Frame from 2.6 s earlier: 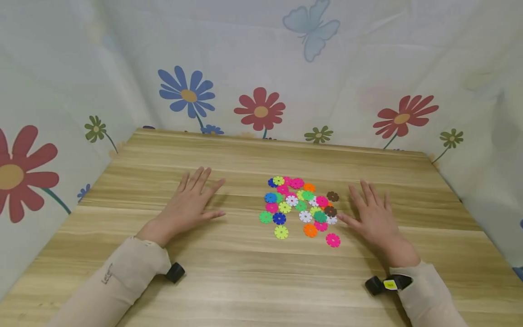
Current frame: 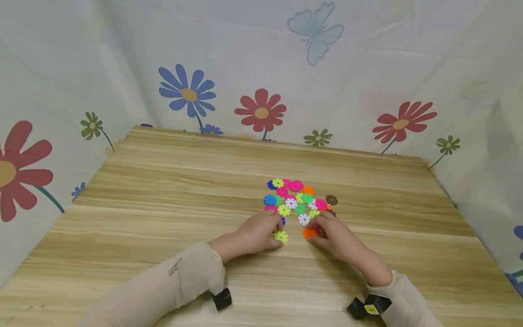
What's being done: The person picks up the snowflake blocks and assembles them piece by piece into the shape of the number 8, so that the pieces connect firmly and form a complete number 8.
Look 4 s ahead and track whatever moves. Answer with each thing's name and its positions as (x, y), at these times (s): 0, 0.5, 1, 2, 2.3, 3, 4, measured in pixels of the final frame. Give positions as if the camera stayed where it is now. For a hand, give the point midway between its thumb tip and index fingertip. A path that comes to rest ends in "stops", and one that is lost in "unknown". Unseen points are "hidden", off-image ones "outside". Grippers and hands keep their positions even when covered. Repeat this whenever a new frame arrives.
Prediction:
yellow snowflake block: (281, 238) (282, 235) (283, 233) (286, 229) (287, 229) (284, 225) (271, 218)
orange snowflake block: (310, 233) (309, 231) (302, 232) (298, 228) (299, 228) (296, 224) (284, 218)
left hand: (276, 236) (277, 233) (278, 232) (286, 228) (287, 229) (288, 226) (282, 219)
right hand: (302, 232) (303, 229) (298, 230) (293, 228) (294, 228) (291, 225) (313, 217)

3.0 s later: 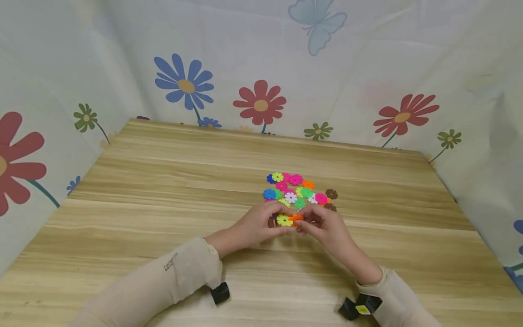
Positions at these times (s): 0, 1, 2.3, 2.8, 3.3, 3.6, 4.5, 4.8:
yellow snowflake block: (284, 221) (271, 213) (271, 214) (271, 214) hidden hidden (267, 213) (267, 213)
orange snowflake block: (296, 219) (283, 213) (282, 214) (284, 213) (283, 212) (283, 213) (273, 209) (271, 209)
green snowflake block: hidden (318, 213) (305, 214) (298, 217) (294, 214) (293, 215) (284, 209) (282, 207)
left hand: (287, 221) (281, 214) (280, 215) (281, 214) (280, 215) (280, 215) (281, 209) (278, 207)
right hand: (291, 221) (313, 212) (301, 212) (295, 216) (289, 214) (287, 213) (281, 207) (289, 202)

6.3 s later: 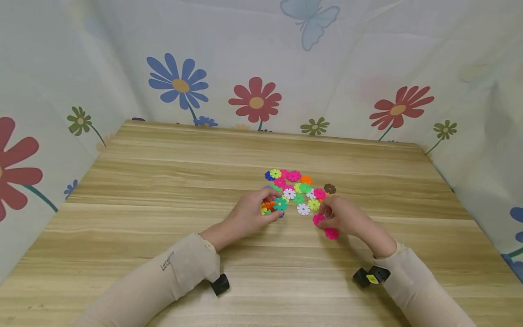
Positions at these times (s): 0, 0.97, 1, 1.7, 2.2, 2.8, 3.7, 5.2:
green snowflake block: (280, 204) (281, 207) (281, 207) (281, 206) (279, 207) (276, 205) (267, 203) (266, 202)
pink snowflake block: (320, 220) (308, 209) (307, 209) (294, 210) (290, 208) (287, 204) (278, 201) (280, 203)
right hand: (313, 219) (303, 210) (302, 210) (291, 213) (286, 212) (282, 206) (294, 201) (291, 199)

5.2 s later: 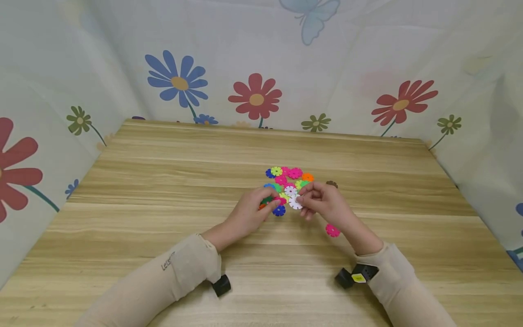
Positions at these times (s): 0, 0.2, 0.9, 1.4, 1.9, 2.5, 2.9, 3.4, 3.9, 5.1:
pink snowflake block: (280, 202) (281, 202) (279, 203) (277, 205) (272, 207) (269, 202) stops
white snowflake block: (296, 203) (294, 204) (289, 203) (287, 204) (282, 205) (279, 199) stops
yellow snowflake block: hidden hidden hidden hidden hidden (316, 204) (316, 204) (315, 203) (316, 200) (288, 199)
right hand: (292, 198) (290, 198) (287, 198) (283, 199) (280, 201) (299, 192) (309, 198) (311, 203) (311, 198) (287, 202)

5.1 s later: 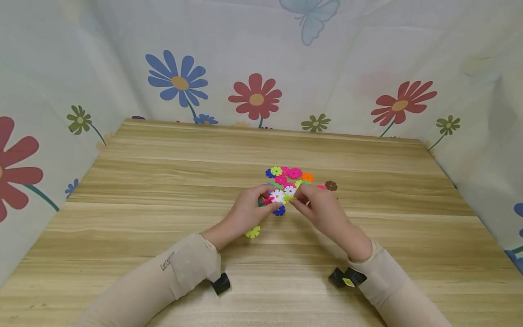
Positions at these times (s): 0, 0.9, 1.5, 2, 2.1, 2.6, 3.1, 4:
yellow snowflake block: (253, 232) (261, 234) (261, 244) stops
orange snowflake block: hidden (263, 226) (259, 234) stops
green snowflake block: (261, 203) (262, 216) (262, 225) stops
white snowflake block: (277, 196) (279, 196) (269, 201) stops
yellow snowflake block: (288, 199) (289, 196) (281, 199) stops
pink snowflake block: (332, 230) (332, 230) (332, 230) (332, 230) (332, 230) (332, 230) (333, 227) (327, 218)
right hand: (287, 202) (286, 198) (283, 202) (301, 202) (305, 204) (320, 221) (323, 228) (322, 215)

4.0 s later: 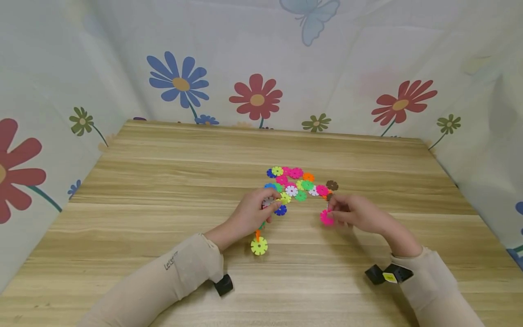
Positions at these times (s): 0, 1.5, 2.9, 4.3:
yellow snowflake block: (259, 246) (260, 250) (270, 257) (269, 257)
orange snowflake block: (257, 235) (258, 240) (265, 248) (262, 247)
green snowflake block: (262, 226) hidden (259, 238) (257, 238)
yellow snowflake block: (280, 199) (281, 203) (273, 209) (271, 207)
pink snowflake block: (328, 217) (291, 204) (280, 202) (278, 201)
right hand: (323, 214) (287, 202) (289, 195) (326, 197)

